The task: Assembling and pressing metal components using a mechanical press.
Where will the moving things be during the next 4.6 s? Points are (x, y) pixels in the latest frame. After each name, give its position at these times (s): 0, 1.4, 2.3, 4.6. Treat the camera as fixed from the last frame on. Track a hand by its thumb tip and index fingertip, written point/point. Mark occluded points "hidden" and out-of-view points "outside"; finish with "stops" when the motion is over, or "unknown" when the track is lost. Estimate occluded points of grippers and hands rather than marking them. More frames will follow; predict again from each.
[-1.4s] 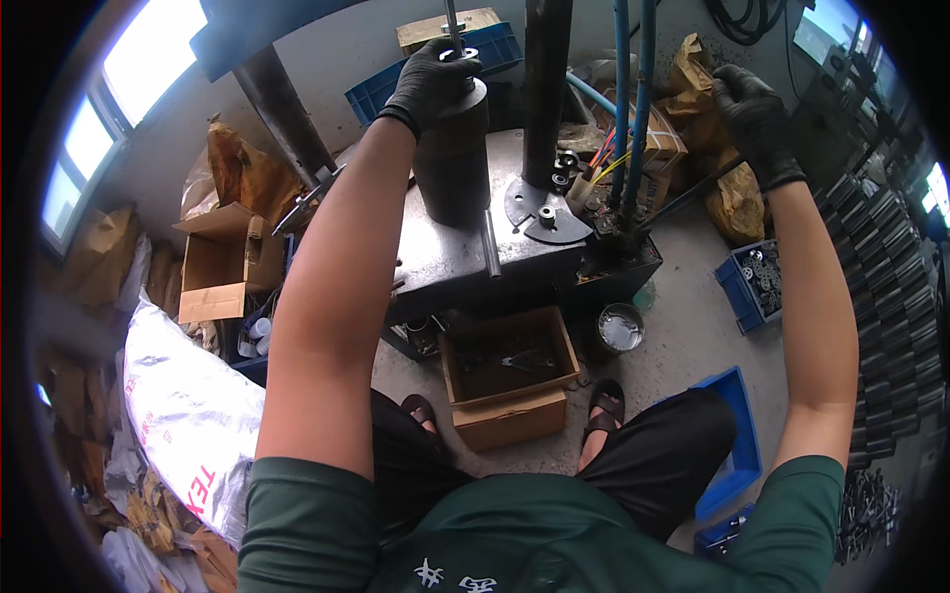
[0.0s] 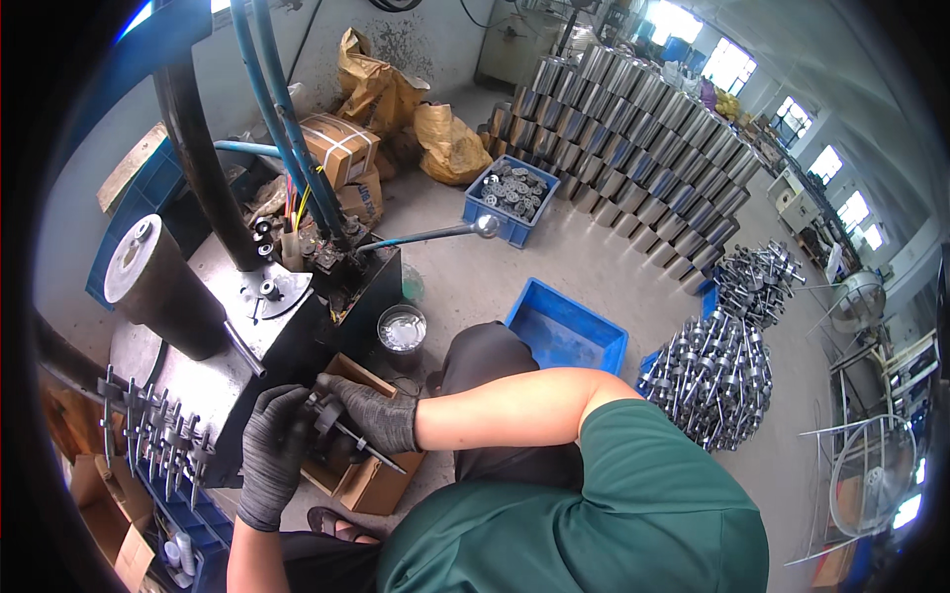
steel shaft with rotor: (330, 417) (369, 401) (805, 397) hidden
left hand: (307, 420)/(305, 395) (369, 419)/(382, 393) (311, 418)/(317, 387) (125, 427)/(122, 415)
right hand: (319, 374)/(312, 412) (344, 350)/(344, 352) (805, 387)/(807, 387) (383, 374)/(376, 365)

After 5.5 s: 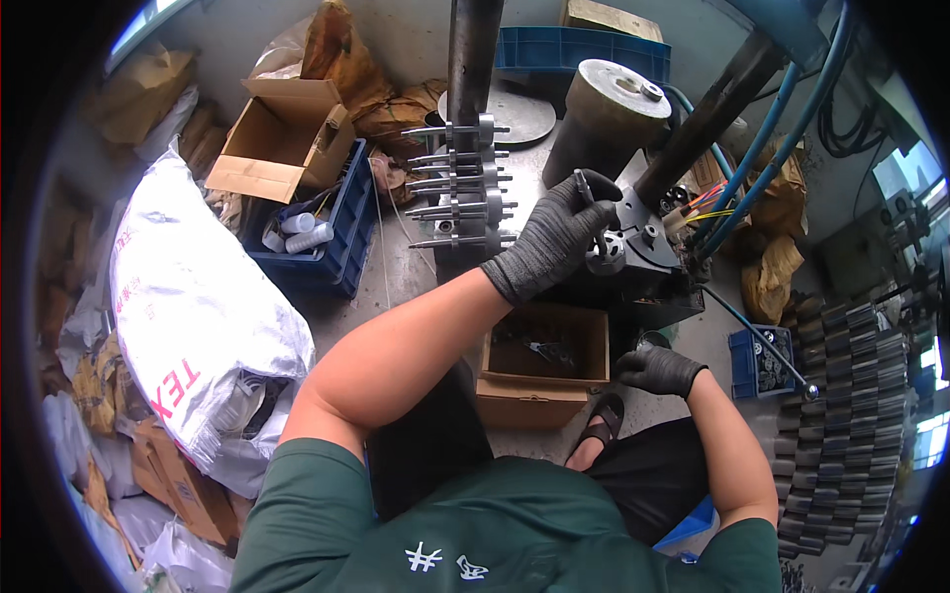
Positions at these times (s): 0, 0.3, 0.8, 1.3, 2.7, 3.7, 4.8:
steel shaft with rotor: (600, 237) (572, 223) (572, 211) (574, 208) (567, 223) (641, 49) (644, 57)
small steel ring: (650, 230) (650, 230) (650, 231) (643, 214) (643, 84) stops
left hand: (613, 208)/(613, 198) (591, 213)/(589, 207) (589, 205)/(574, 205) (592, 211)/(575, 209) (579, 251)/(569, 223) (655, 66)/(652, 30) (662, 69)/(654, 42)
right hand: (625, 380)/(621, 370) (621, 364)/(618, 352) (655, 238)/(661, 222) (645, 215)/(654, 205) (662, 191)/(664, 180) (604, 324)/(599, 330) (635, 369)/(625, 360)

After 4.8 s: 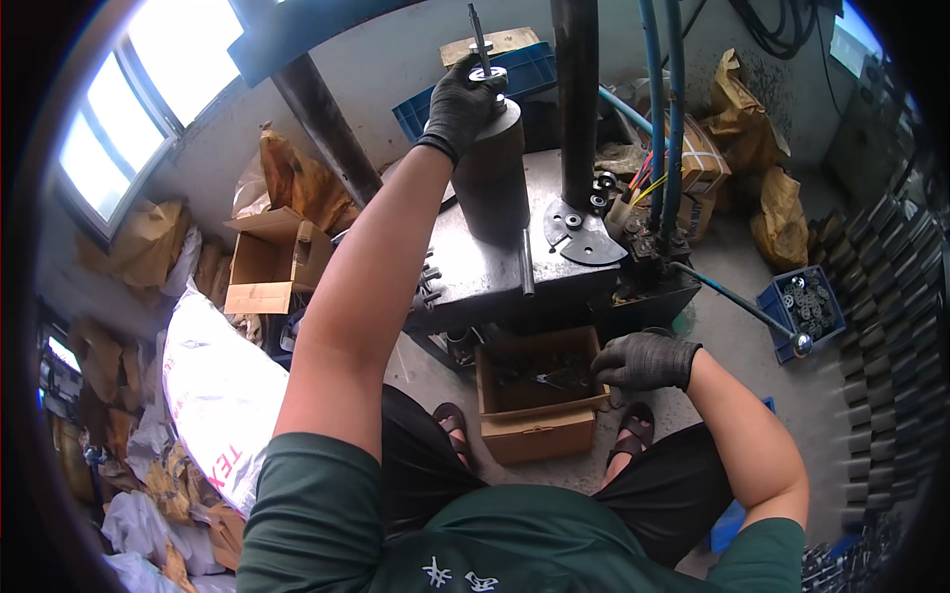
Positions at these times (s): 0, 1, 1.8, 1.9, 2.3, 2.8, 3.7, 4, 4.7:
press lever with ball knob: (739, 302) (715, 312) (716, 315) (713, 308) (715, 312) (726, 238) (711, 301) stops
right hand: (604, 378)/(599, 370) (746, 395)/(745, 387) (749, 390)/(751, 387) (753, 383)/(749, 376) (751, 399)/(745, 394) (775, 147)/(772, 125) (749, 367)/(743, 350) (747, 382)/(741, 370) (750, 373)/(743, 358)

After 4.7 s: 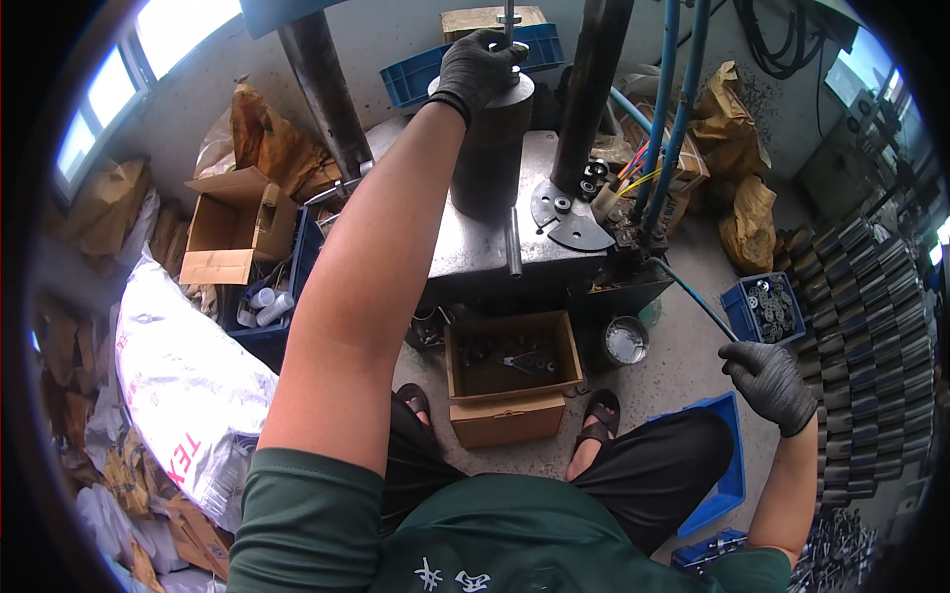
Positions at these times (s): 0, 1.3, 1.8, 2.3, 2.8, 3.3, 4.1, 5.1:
steel shaft with rotor: (508, 47) (471, 53) (518, 321) (533, 362) (541, 338) (521, 323) (713, 355) outside
press lever with ball knob: (696, 299) (712, 223) (728, 298) stops
left hand: (526, 52)/(508, 43) (508, 75)/(505, 50) (529, 330)/(564, 304) (538, 366)/(568, 342) (538, 331)/(544, 301) (531, 324)/(543, 290) (591, 355)/(614, 339) (543, 340)/(564, 329)
right hand: (734, 368)/(727, 353) (746, 132)/(754, 135) (663, 340)/(675, 309) (573, 321)/(533, 353) (580, 324)/(566, 305) (580, 327)/(553, 330) (722, 350)/(716, 347) outside

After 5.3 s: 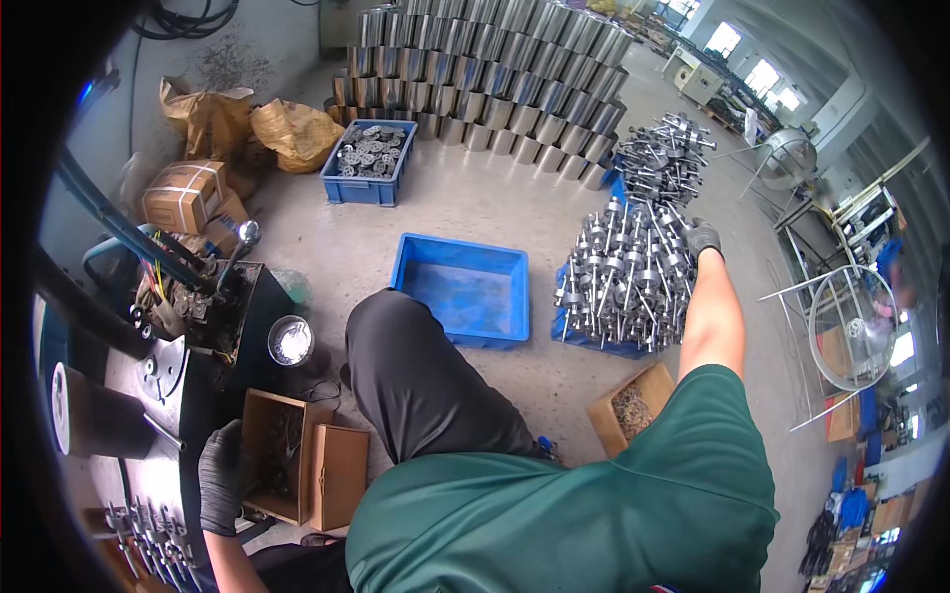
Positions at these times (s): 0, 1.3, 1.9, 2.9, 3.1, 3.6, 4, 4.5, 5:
steel shaft with rotor: (689, 231) (713, 287) (713, 287) hidden hidden hidden hidden hidden hidden
steel shaft with rotor: (117, 526) (117, 526) (117, 526) (117, 526) (117, 526) (117, 526) (117, 526) (116, 528) (146, 478)
left hand: (242, 449)/(237, 425) (202, 453)/(209, 437) (228, 432)/(225, 413) (255, 460)/(244, 448) (218, 486)/(202, 466) (143, 545)/(140, 535) (145, 561)/(143, 553) (116, 535)/(112, 527) (131, 458)/(130, 443)
right hand: (686, 229)/(695, 220) (258, 337)/(251, 328) (243, 424)/(240, 416) (279, 462)/(274, 454) (252, 461)/(252, 455) (213, 425)/(211, 413) (217, 413)/(217, 405) (245, 439)/(236, 436) (191, 366)/(184, 361)

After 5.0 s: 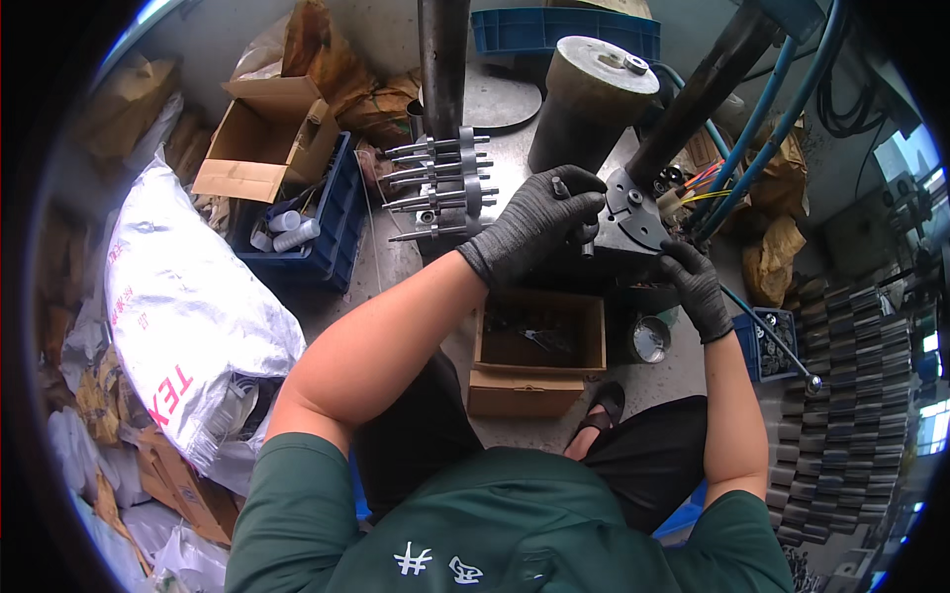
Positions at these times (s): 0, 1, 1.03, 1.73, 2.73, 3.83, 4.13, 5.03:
steel shaft with rotor: (572, 212) (566, 185) (569, 186) (564, 193) (554, 195) (647, 39) (647, 40) (637, 39)
press lever with ball knob: (769, 332) (769, 332) (769, 332) (769, 332) (769, 332) (769, 332) (769, 332) (742, 318)
small steel ring: (634, 197) (668, 164) (671, 154) (636, 63) (658, 73) (658, 73) (658, 73) hidden
left hand: (601, 198)/(604, 192) (578, 196)/(575, 185) (580, 198)/(578, 186) (577, 194)/(560, 188) (559, 207)/(553, 205) (651, 53)/(646, 27) (650, 52)/(644, 27) (645, 49)/(637, 24)
right hand: (660, 266)/(657, 252) (659, 167)/(663, 163) (665, 158)/(667, 155) (634, 63)/(641, 62) (596, 367)/(594, 352) (586, 363)/(573, 349) (604, 373)/(589, 358) (762, 388)/(757, 366)

